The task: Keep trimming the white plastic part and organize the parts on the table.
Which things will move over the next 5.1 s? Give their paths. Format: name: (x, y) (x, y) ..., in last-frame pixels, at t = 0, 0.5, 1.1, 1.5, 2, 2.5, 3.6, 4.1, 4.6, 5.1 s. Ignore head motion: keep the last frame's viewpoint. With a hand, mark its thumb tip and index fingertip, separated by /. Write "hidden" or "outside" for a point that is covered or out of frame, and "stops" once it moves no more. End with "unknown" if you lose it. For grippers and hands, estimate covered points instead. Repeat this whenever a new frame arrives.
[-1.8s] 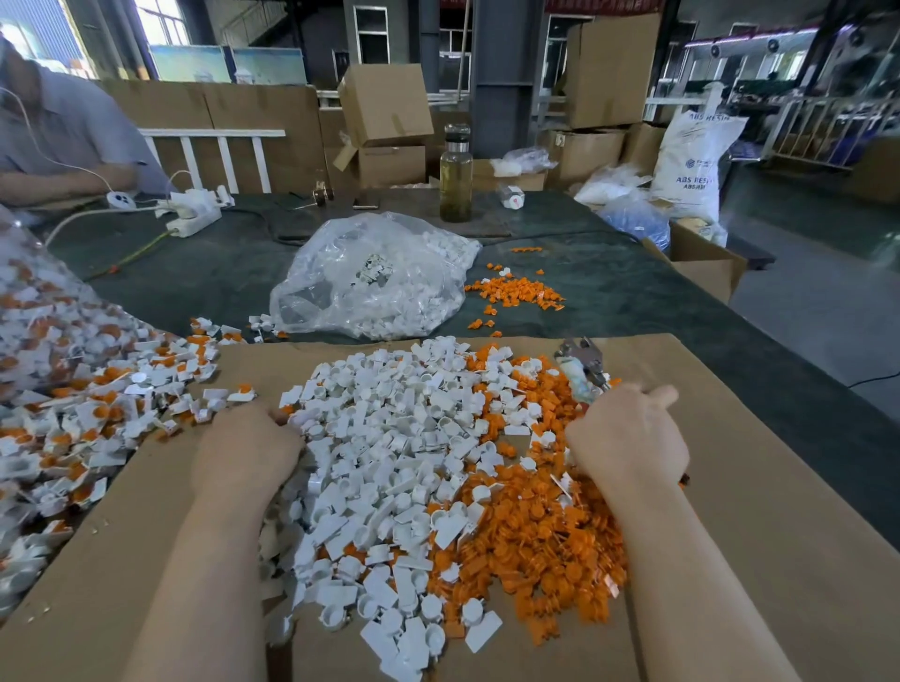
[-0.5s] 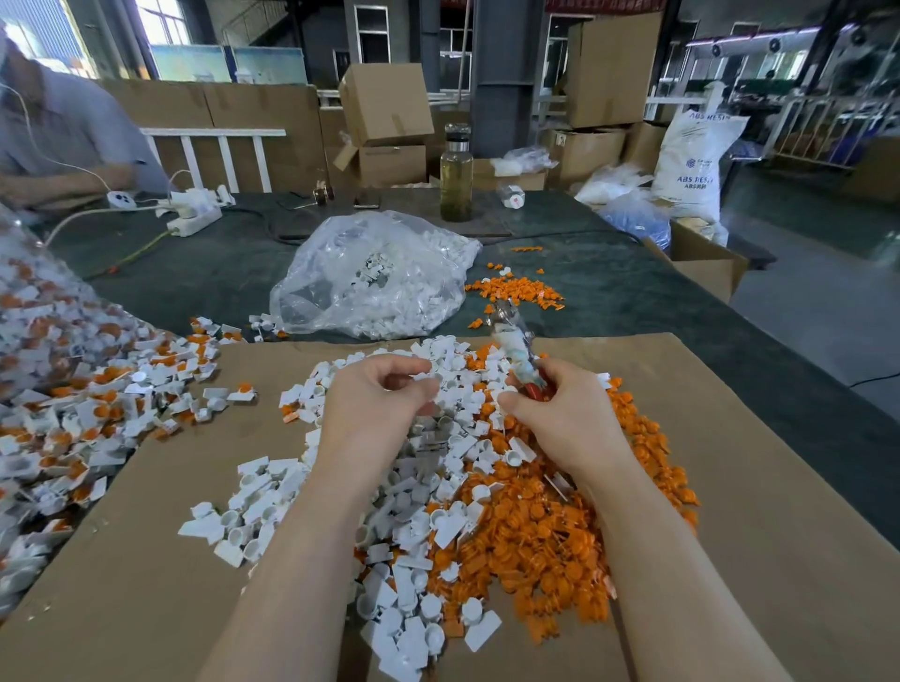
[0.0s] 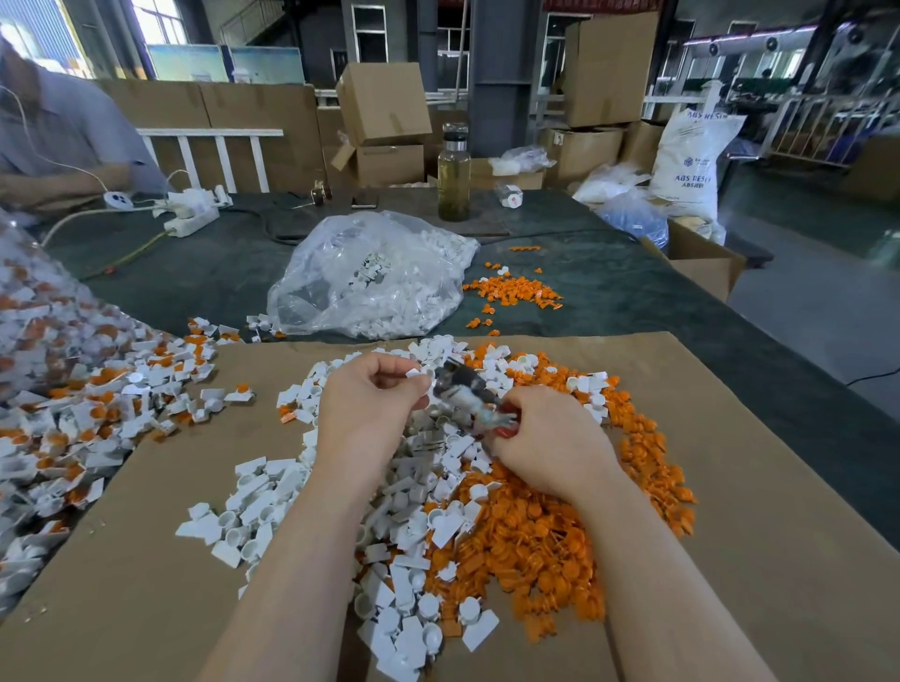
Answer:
metal pliers with taped handle: (471, 404) (490, 370) (499, 335) (497, 337) (493, 338) (497, 336) (625, 348) (500, 403) (486, 407) (489, 395)
small white plastic part: (416, 373) (424, 373) (451, 369) (468, 362) (468, 365) (451, 368) (441, 367) stops
left hand: (428, 376)/(419, 370) (438, 375)/(427, 372) (462, 380)/(453, 367) (479, 363)/(476, 359) (477, 373)/(477, 361) (454, 364)/(450, 363) (448, 373)/(442, 365) stops
right hand: (486, 423)/(503, 432) (490, 396)/(502, 403) (479, 369)/(487, 362) (479, 366)/(491, 361) (480, 372)/(483, 366) (483, 367)/(492, 369) (619, 388)/(622, 389) (516, 424)/(526, 421) (502, 433)/(514, 430) (500, 418)/(510, 416)

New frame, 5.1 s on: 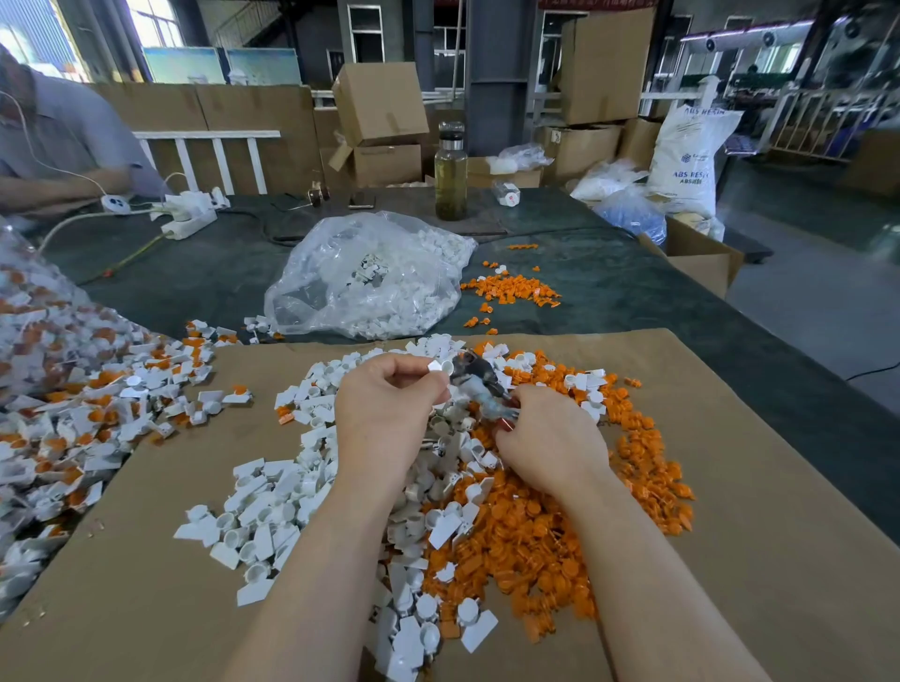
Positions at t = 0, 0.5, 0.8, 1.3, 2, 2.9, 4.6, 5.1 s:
metal pliers with taped handle: (487, 394) (519, 326) (506, 328) (500, 331) (490, 331) (484, 384) (600, 364) (599, 390)
small white plastic part: (436, 366) (446, 366) (453, 362) (460, 355) (455, 356) (427, 349) hidden hidden
small orange plastic cap: hidden (478, 353) (472, 356) (474, 353) (469, 355) (437, 349) hidden hidden
left hand: (446, 373)/(437, 366) (455, 376)/(444, 370) (465, 373)/(454, 366) (474, 365)/(461, 357) (461, 361)/(459, 359) (428, 355)/(430, 353) (236, 373)/(240, 366) (282, 378)/(285, 370)
right hand: (497, 416)/(508, 414) (478, 363)/(487, 354) (476, 357)/(486, 355) (473, 357)/(484, 361) (472, 360)/(480, 366) (472, 433)/(471, 426) (606, 400)/(631, 382) (606, 430)/(616, 427)

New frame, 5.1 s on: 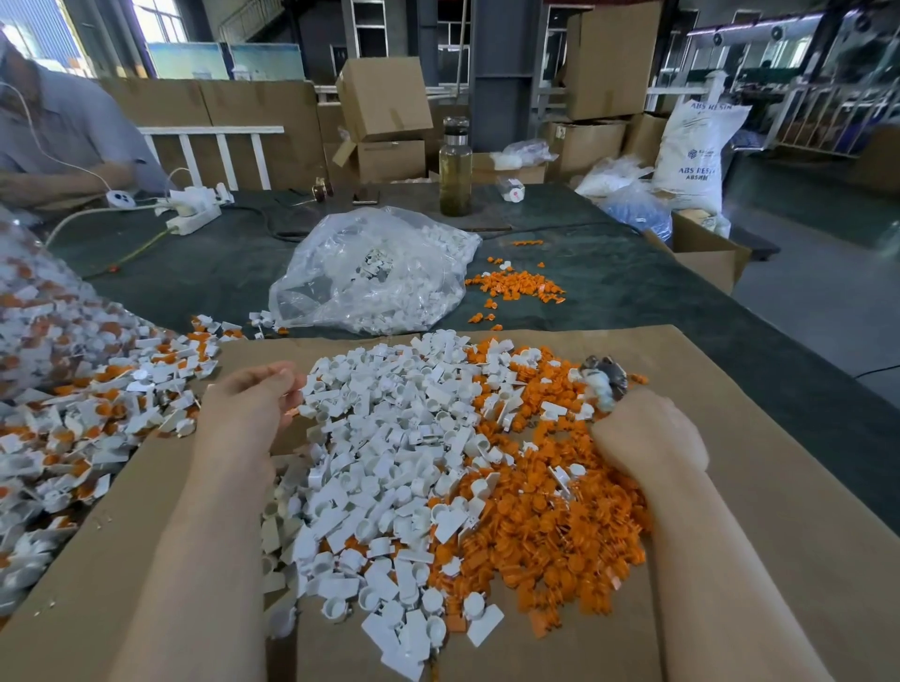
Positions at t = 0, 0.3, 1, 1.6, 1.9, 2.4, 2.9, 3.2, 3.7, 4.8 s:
metal pliers with taped handle: (605, 387) (554, 388) (518, 377) (487, 401) (495, 373) (521, 325) (522, 321) (518, 321) (509, 322) (510, 353)
small white plastic part: hidden hidden hidden hidden (369, 366) (459, 365) (456, 361) (465, 352) (473, 346) (438, 341)
small orange plastic cap: hidden hidden hidden hidden hidden (494, 352) (485, 347) (484, 346) (487, 346) (453, 340)
left hand: (287, 373)/(290, 365) (276, 379)/(282, 370) (345, 416)/(337, 407) (348, 407)/(355, 413) (376, 366)/(374, 364) (465, 361)/(458, 363) (475, 371)/(467, 365) (481, 361)/(470, 354) (484, 346)/(486, 341) (444, 341)/(441, 335)
right hand: (611, 426)/(621, 423) (567, 427)/(569, 428) (521, 405)/(518, 392) (494, 426)/(495, 412) (488, 399)/(502, 397) (493, 355)/(497, 364) (488, 350)/(491, 349) (492, 343)/(501, 353) (489, 347)/(505, 357) (493, 392)/(496, 390)

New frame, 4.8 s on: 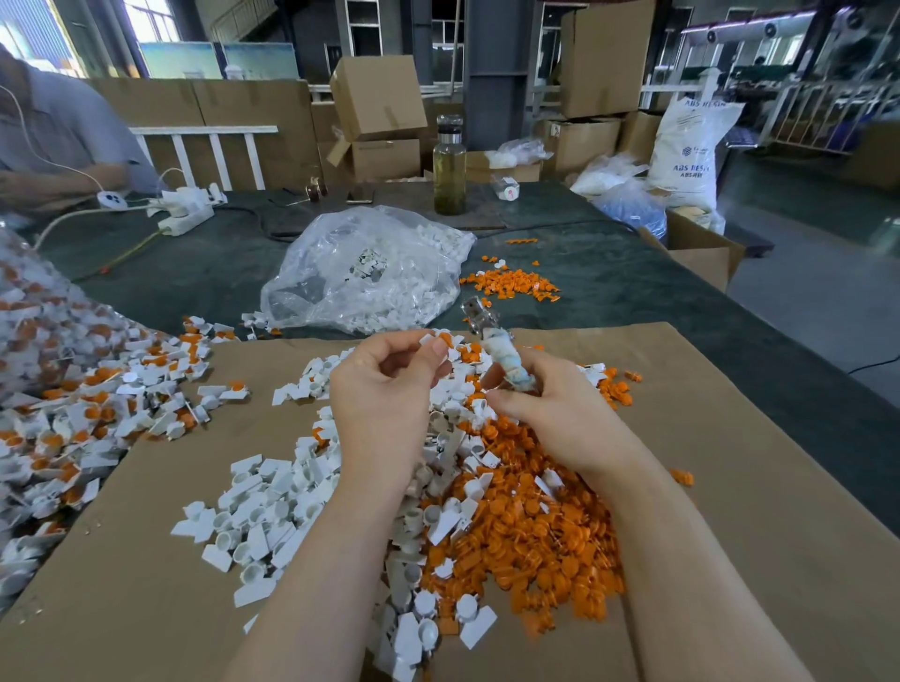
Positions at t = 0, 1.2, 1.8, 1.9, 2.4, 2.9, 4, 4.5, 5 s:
metal pliers with taped handle: (502, 352) (469, 370) (519, 365) (506, 376) (481, 402) (487, 376) (508, 321) (510, 319) (499, 325)
small white plastic part: (429, 340) (419, 336) (207, 397) (171, 407) hidden hidden hidden hidden hidden
right hand: (485, 391)/(488, 390) (476, 408)/(470, 409) (527, 390)/(531, 403) (512, 400)/(524, 411) (485, 423)/(501, 423) (482, 402)/(502, 402) (478, 360)/(500, 344) (485, 359)/(502, 342) (485, 363)/(494, 338)

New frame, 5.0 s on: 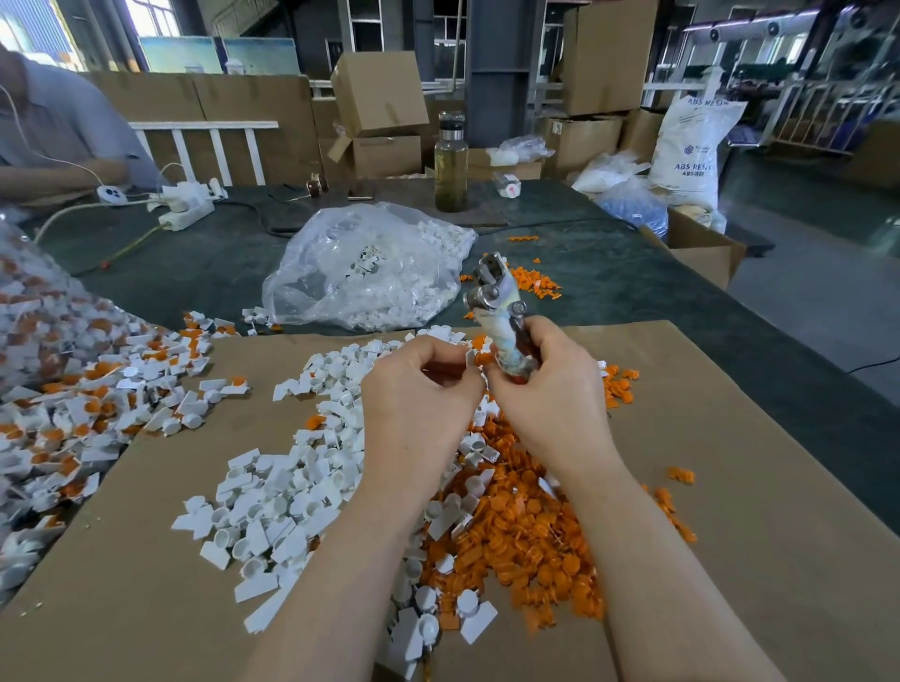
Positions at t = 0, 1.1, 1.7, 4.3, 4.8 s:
metal pliers with taped handle: (501, 321) (496, 328) (502, 325) (504, 351) (506, 388)
small white plastic part: (471, 359) (450, 342) (460, 343) hidden hidden
small orange plastic cap: (484, 360) (463, 344) (473, 344) hidden hidden
left hand: (471, 360)/(477, 356) (454, 341)/(450, 343) (464, 346)/(460, 346) (273, 359)/(271, 351) (353, 404)/(366, 386)
right hand: (486, 359)/(496, 334) (470, 353)/(480, 358) (472, 345)/(486, 357) (509, 379)/(515, 383) (523, 419)/(532, 415)

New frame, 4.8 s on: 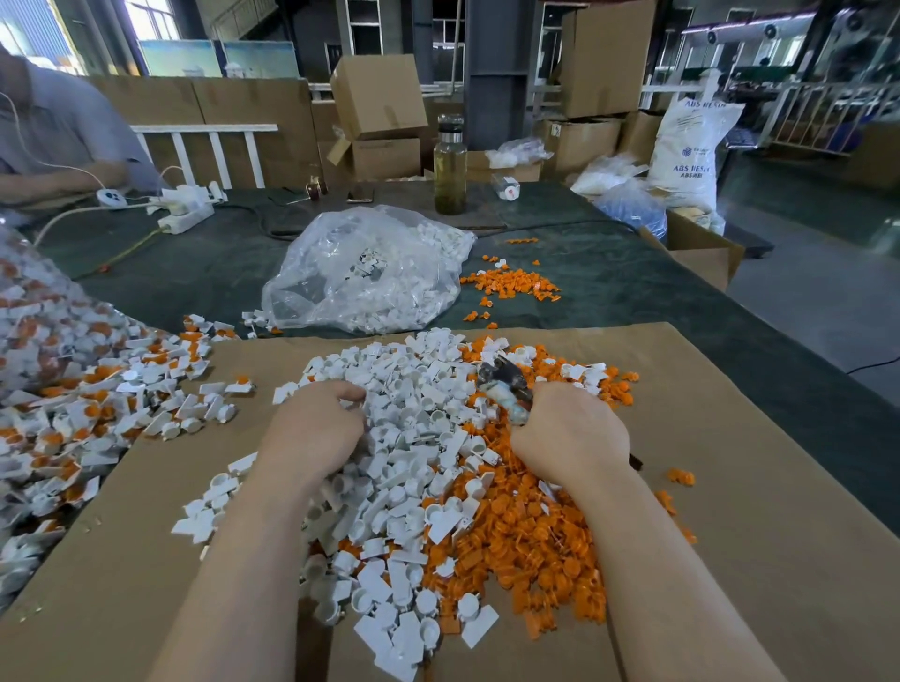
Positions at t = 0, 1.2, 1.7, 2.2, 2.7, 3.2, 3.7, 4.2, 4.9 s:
metal pliers with taped handle: (506, 391) (508, 354) (488, 345) (499, 332) (501, 327) (508, 324) (496, 326) (498, 328) (491, 354)
small white plastic part: hidden hidden (441, 383) (443, 359) (450, 353) (464, 351) (464, 353) (453, 349) (431, 338)
small orange plastic cap: hidden hidden (475, 376) (475, 357) (471, 350) (480, 348) (480, 351) (465, 349) (443, 339)
left hand: (353, 408)/(366, 389) (389, 400)/(395, 406) (436, 390)/(443, 390) (447, 368)/(441, 372) (458, 370)/(456, 350) (470, 358)/(470, 353) (475, 359)/(473, 355) (456, 348)/(453, 353) (433, 341)/(434, 344)
right hand: (523, 421)/(532, 417) (511, 378)/(515, 378) (476, 376)/(481, 363) (476, 361)/(481, 348) (473, 355)/(484, 347) (477, 350)/(490, 345) (474, 356)/(482, 346) (473, 351)/(481, 360) (465, 390)/(471, 388)

